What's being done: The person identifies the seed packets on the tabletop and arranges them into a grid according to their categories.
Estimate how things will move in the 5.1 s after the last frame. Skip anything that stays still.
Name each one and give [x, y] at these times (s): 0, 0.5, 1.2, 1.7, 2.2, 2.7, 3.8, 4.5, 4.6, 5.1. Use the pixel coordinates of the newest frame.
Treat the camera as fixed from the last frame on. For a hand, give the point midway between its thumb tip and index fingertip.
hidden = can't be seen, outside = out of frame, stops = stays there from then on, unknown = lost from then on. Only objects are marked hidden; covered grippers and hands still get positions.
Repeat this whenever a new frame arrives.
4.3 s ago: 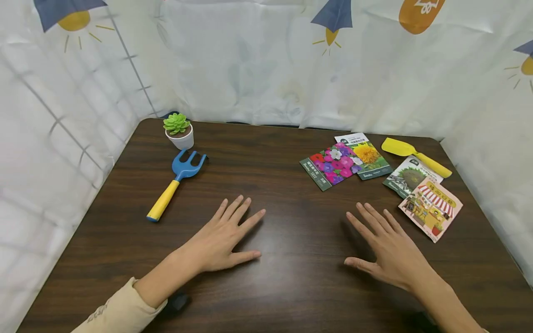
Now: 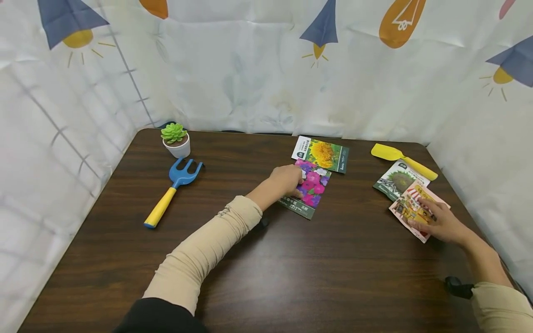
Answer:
pink and purple petunia seed packet: [306, 189] [289, 198] [274, 217] [267, 232] [262, 249] [251, 264] [232, 250] stops
yellow marigold seed packet: [321, 154] [300, 159] [278, 168] [265, 175] [254, 188] [247, 197] [239, 191] stops
left hand: [294, 194] [279, 202] [263, 224] [255, 242] [253, 248] [244, 263] [223, 250] stops

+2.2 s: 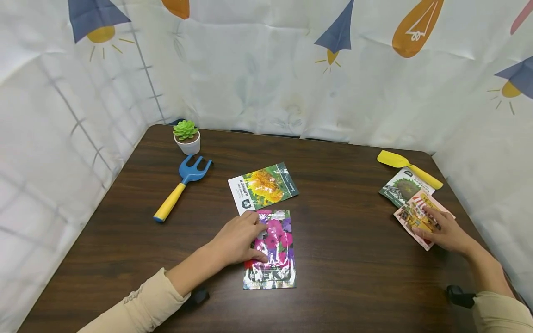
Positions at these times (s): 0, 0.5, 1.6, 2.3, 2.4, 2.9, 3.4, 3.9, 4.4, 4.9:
pink and purple petunia seed packet: [269, 248] [258, 262] [240, 247] stops
yellow marigold seed packet: [263, 188] [256, 196] [248, 190] stops
pink packet with shop illustration: [425, 217] [425, 217] [425, 217] [425, 217] [425, 217] [425, 220] [429, 233] [422, 245] [404, 246] [382, 243]
left hand: [260, 246] [251, 260] [231, 247] stops
right hand: [418, 221] [418, 220] [417, 220] [417, 220] [417, 220] [418, 222] [425, 236] [418, 248] [397, 250] [373, 248]

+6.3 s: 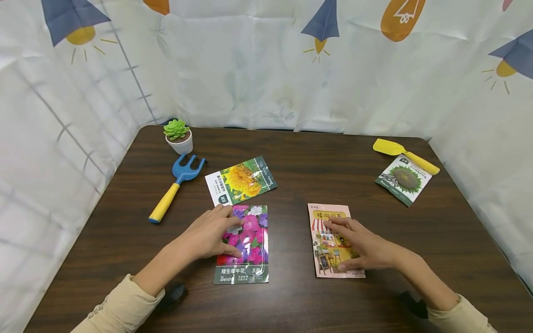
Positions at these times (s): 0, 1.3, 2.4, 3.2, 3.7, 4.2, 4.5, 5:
yellow marigold seed packet: [241, 181] [237, 180] [237, 181] [235, 181] [241, 180] [258, 177] [261, 175] [261, 170]
right hand: [324, 246] [317, 250] [266, 204] [224, 189] [227, 185] [246, 181] [251, 179] [253, 172]

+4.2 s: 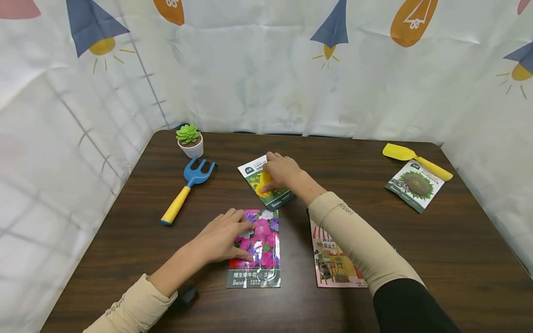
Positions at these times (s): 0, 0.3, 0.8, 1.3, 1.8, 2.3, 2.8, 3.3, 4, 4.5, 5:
yellow marigold seed packet: [266, 180] [270, 178] [270, 174] [267, 168] [263, 166] [260, 165] [258, 167] stops
right hand: [255, 184] [260, 182] [262, 175] [259, 169] [255, 168] [250, 168] [249, 170] [246, 164] [279, 184] [313, 196] [352, 188]

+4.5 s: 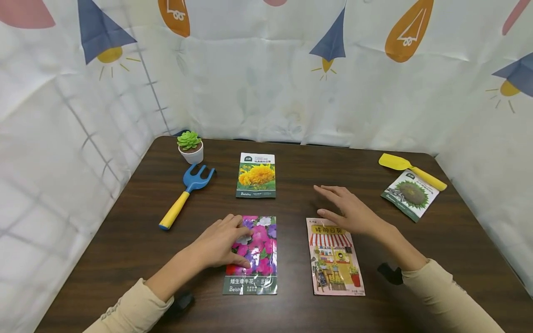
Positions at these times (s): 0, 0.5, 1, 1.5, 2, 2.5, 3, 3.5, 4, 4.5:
white and green sunflower seed packet: [411, 194] [411, 194] [411, 194] [410, 194] [409, 194] [409, 194] [404, 196] [387, 194] [367, 189] [350, 185]
right hand: [311, 202] [349, 194] [390, 181] [402, 183] [400, 190] [400, 191] [394, 193] [376, 192] [355, 188] [338, 185]

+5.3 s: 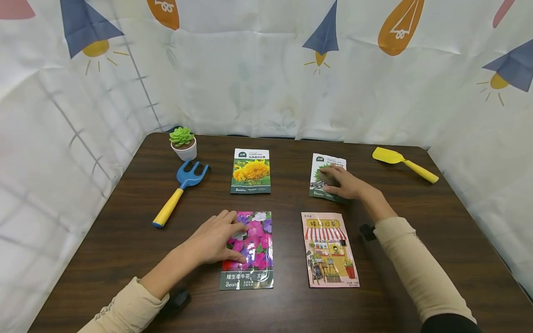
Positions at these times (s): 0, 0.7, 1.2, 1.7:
white and green sunflower seed packet: [328, 177] [318, 174] [313, 173] [314, 172]
right hand: [316, 179] [304, 177] [300, 175] [300, 176]

